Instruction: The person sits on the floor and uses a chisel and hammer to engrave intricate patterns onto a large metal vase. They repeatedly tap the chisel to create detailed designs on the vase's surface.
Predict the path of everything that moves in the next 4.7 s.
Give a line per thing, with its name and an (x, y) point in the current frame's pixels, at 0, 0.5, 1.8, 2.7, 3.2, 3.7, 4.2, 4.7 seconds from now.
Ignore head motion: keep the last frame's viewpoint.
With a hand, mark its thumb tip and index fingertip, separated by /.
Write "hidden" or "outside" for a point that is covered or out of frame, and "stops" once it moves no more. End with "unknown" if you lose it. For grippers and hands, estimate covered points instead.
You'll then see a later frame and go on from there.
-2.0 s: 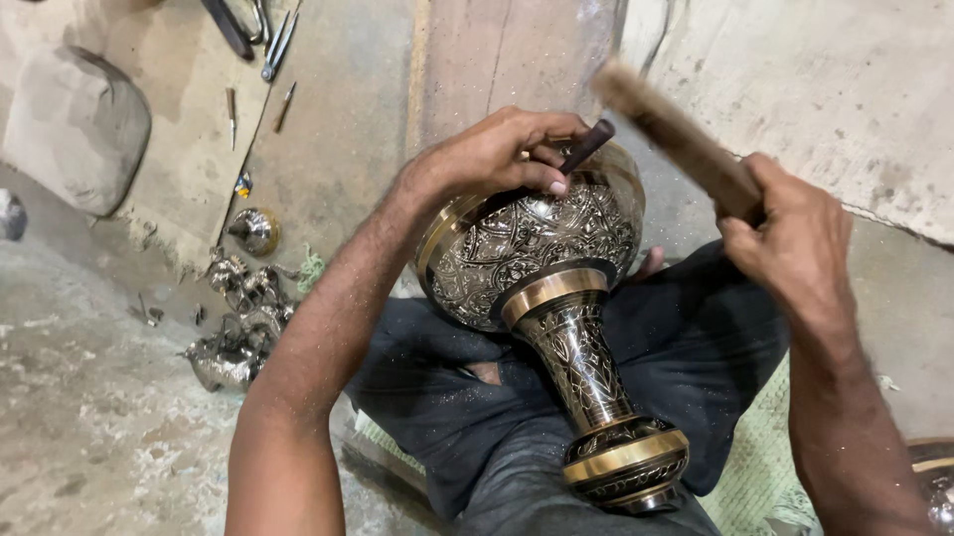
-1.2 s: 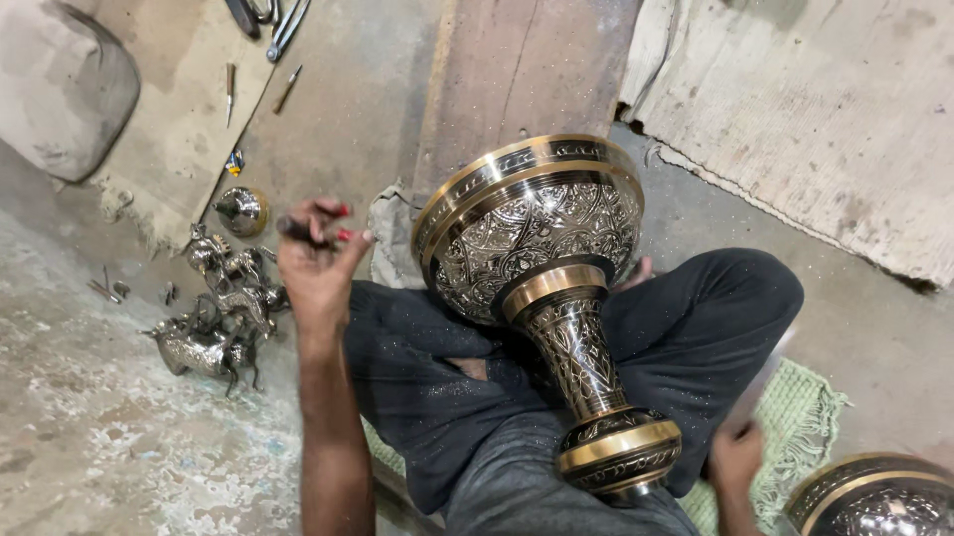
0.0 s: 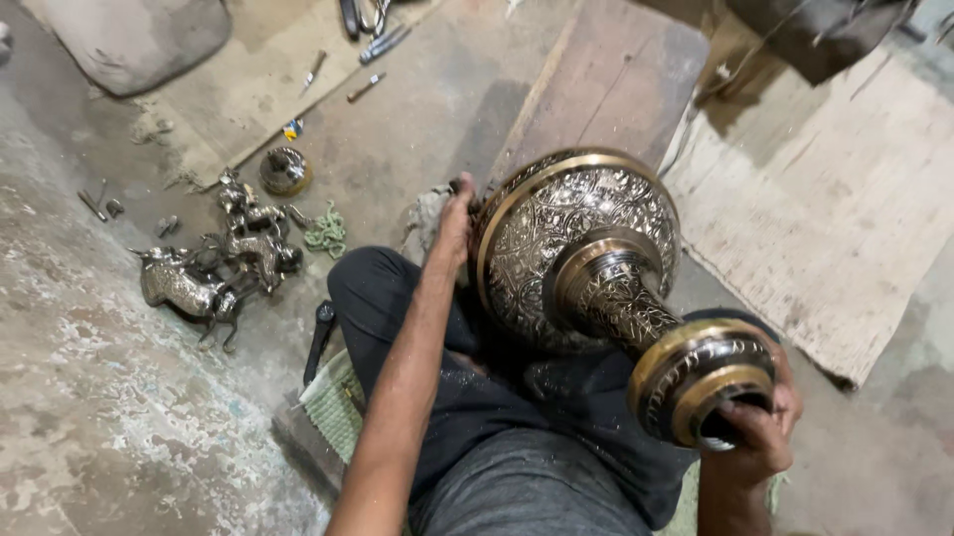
large engraved metal vase: (608, 290) (593, 280) (565, 293) (590, 292) (587, 303) stops
dark metal chisel: (455, 188) hidden (506, 96) (496, 112) (432, 113) (676, 237) (681, 299) (668, 307)
wooden mallet stick: hidden hidden hidden hidden hidden (735, 449) (791, 432) (736, 406)
wide wooden plank: (604, 92) (604, 92) (612, 71) (603, 82) (607, 136) stops
left hand: (467, 155)/(480, 176) (482, 187)/(508, 198) (554, 59)/(530, 87) (535, 86)/(526, 110) (450, 127)/(450, 101) (655, 257)/(695, 223) (655, 308)/(696, 294) (645, 310)/(684, 305)
right hand: (732, 407)/(734, 344) (692, 362)/(706, 284) (652, 366)/(636, 321) (632, 412)/(638, 343) (781, 400)/(791, 389) (718, 439)/(710, 434) (742, 455)/(752, 438) (699, 454)/(708, 443)

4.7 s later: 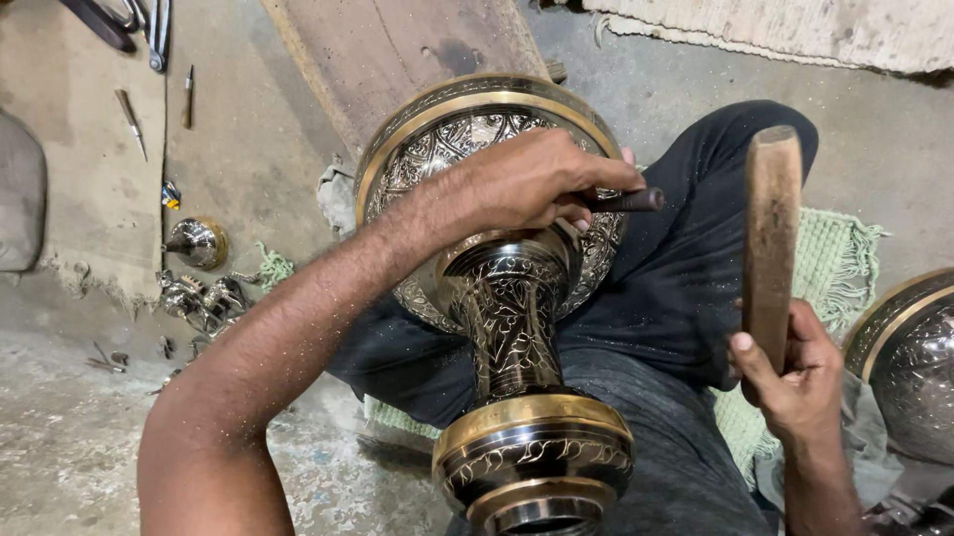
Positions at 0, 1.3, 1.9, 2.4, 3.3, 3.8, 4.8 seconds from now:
dark metal chisel: (623, 203) (605, 206) (615, 200) (611, 198) (608, 190) (603, 186) (596, 183)
wooden mallet stick: (771, 253) (699, 244) (799, 242) (696, 236) (807, 232) (712, 228) (704, 199)
left hand: (596, 220)/(641, 189) (590, 227)/(637, 185) (585, 216)/(634, 182) (585, 212)/(635, 180) (578, 204)/(624, 172) (581, 204)/(619, 171) (576, 209)/(614, 159)
right hand: (739, 336)/(749, 308) (702, 312)/(722, 298) (708, 300)/(730, 285) (698, 298)/(717, 293) (704, 283)/(726, 283) (703, 274)/(725, 271) (714, 255)/(737, 258)

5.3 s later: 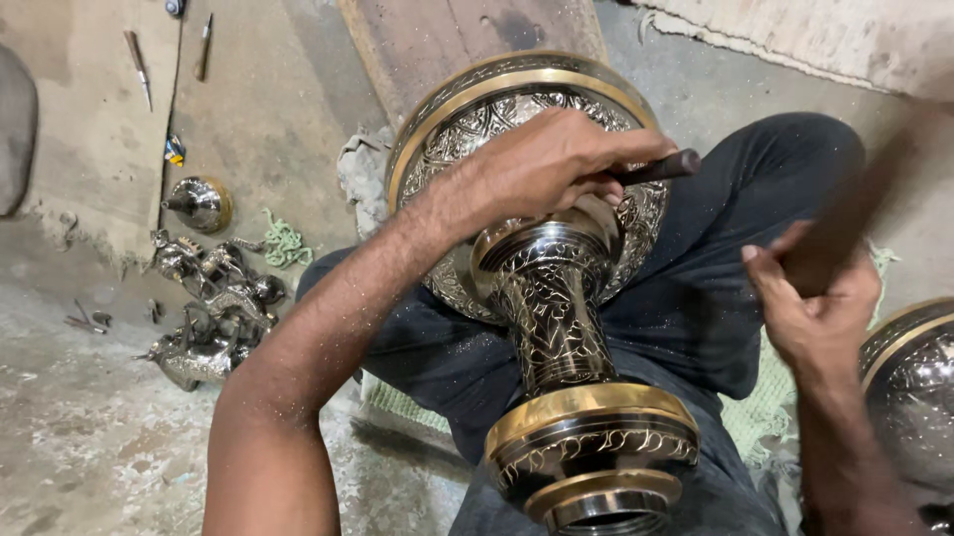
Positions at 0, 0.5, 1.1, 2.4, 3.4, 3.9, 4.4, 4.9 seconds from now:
dark metal chisel: (656, 170) (652, 162) (648, 161) (634, 154) (628, 139) (618, 139) (613, 136) (607, 137)
wooden mallet stick: (865, 201) (753, 190) (816, 211) (736, 146) (789, 169) (773, 120) (907, 77) (710, 117)
left hand: (622, 198)/(665, 156) (619, 188)/(668, 138) (617, 195)/(661, 135) (606, 176)/(645, 124) (593, 162)/(635, 116) (591, 159)/(628, 118) (584, 164)/(617, 119) (577, 158)/(616, 115)
right hand: (758, 252)/(779, 251) (751, 252)/(768, 257) (760, 236)/(785, 233) (765, 227)/(770, 211) (759, 206)/(770, 200) (773, 203)/(778, 186) (763, 185)/(781, 178) (776, 197)/(769, 167)

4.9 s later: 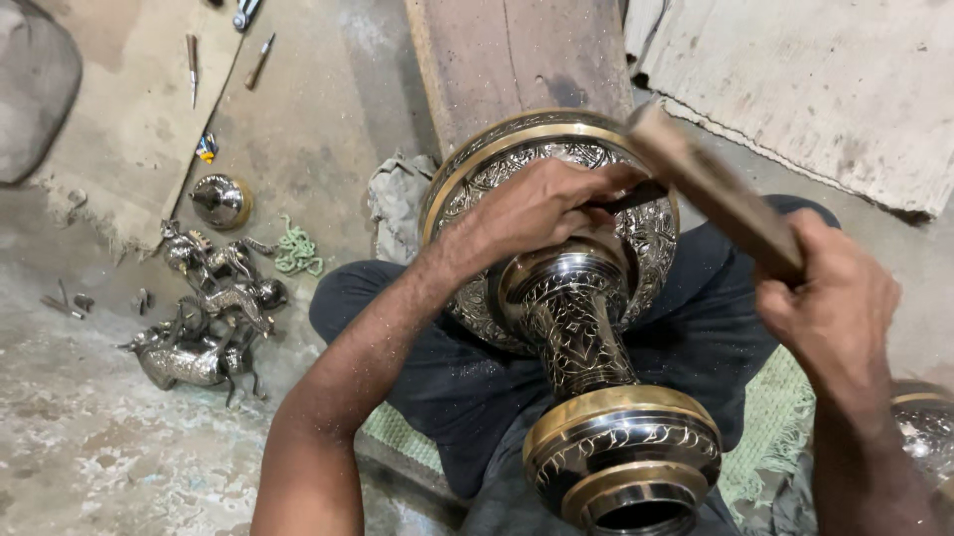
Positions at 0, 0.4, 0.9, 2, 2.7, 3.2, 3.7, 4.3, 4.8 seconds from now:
dark metal chisel: (634, 197) (629, 193) (624, 190) (617, 185) (602, 175) (604, 179) (601, 182) (595, 182) (591, 180)
wooden mallet stick: (718, 194) (729, 203) (741, 188) (793, 161) (835, 105) (710, 169) (700, 160) (679, 172) (694, 161)
left hand: (604, 211)/(645, 179) (599, 207)/(640, 172) (587, 199)/(633, 177) (579, 208)/(621, 172) (572, 199)/(613, 156) (562, 203)/(611, 159) (564, 199)/(609, 163) (567, 207)/(601, 159) (559, 201)/(597, 161)
right hand: (770, 267)/(766, 241) (759, 252)/(760, 245) (752, 245)/(751, 239) (771, 239)/(767, 221) (725, 222)/(744, 199) (736, 222)/(749, 200) (751, 219)/(757, 201) (756, 226)/(753, 212) (742, 218)/(749, 199)

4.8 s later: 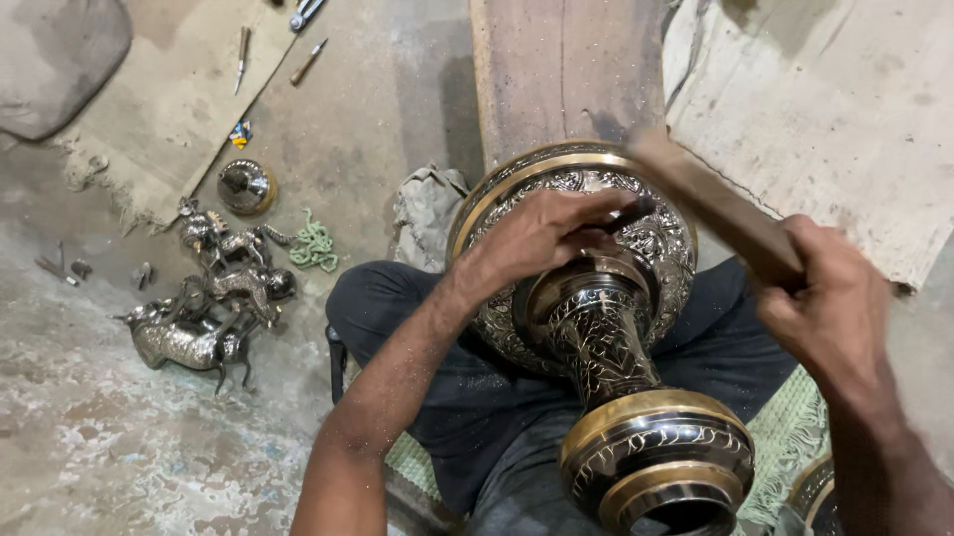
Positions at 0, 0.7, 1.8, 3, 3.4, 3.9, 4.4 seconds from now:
dark metal chisel: (626, 214) (623, 213) (617, 211) (603, 213) (604, 211) (599, 212) (597, 213)
wooden mallet stick: (721, 210) (739, 198) (704, 207) (816, 160) (707, 193) (775, 174) (797, 141)
left hand: (592, 230)/(635, 197) (595, 232)/(630, 198) (582, 236)/(619, 198) (586, 240)/(609, 200) (578, 230)/(609, 197) (578, 238)/(601, 199) (580, 240)/(597, 200)
right hand: (762, 266)/(769, 250) (768, 258)/(772, 246) (754, 257)/(760, 240) (750, 244)/(756, 235) (748, 247)/(756, 231) (762, 249)/(759, 229) (734, 232)/(749, 227)

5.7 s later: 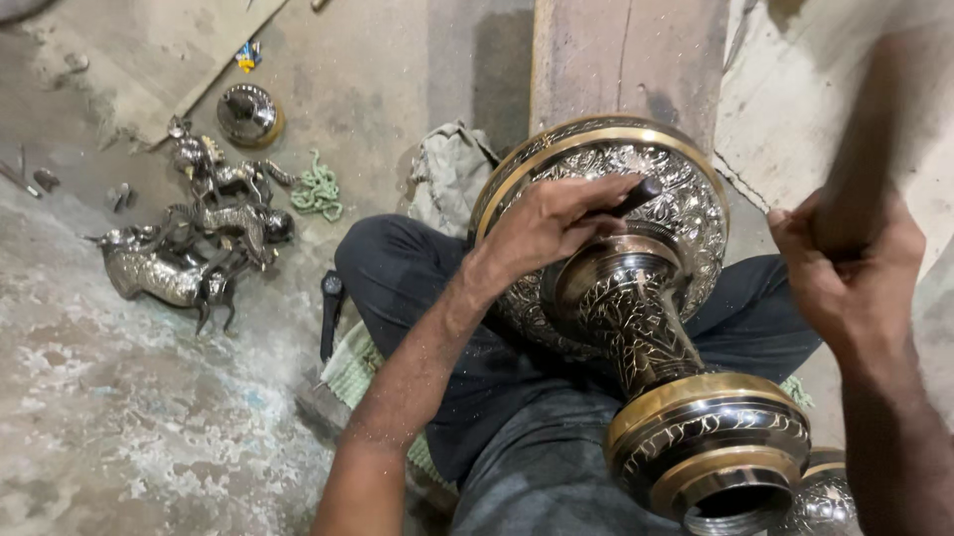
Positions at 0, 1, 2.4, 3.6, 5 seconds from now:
dark metal chisel: (634, 197) (627, 199) (616, 203) (604, 212) (591, 219)
wooden mallet stick: (868, 149) (712, 193) (722, 201) (671, 192) (654, 197)
left hand: (612, 225)/(636, 180) (605, 228)/(629, 182) (605, 230)/(622, 186) (601, 229)/(617, 188) (593, 235)/(597, 191)
right hand: (790, 235)/(796, 231) (779, 236)/(783, 226) (753, 229)/(771, 227) (785, 216)/(779, 203) (773, 248)/(767, 216)

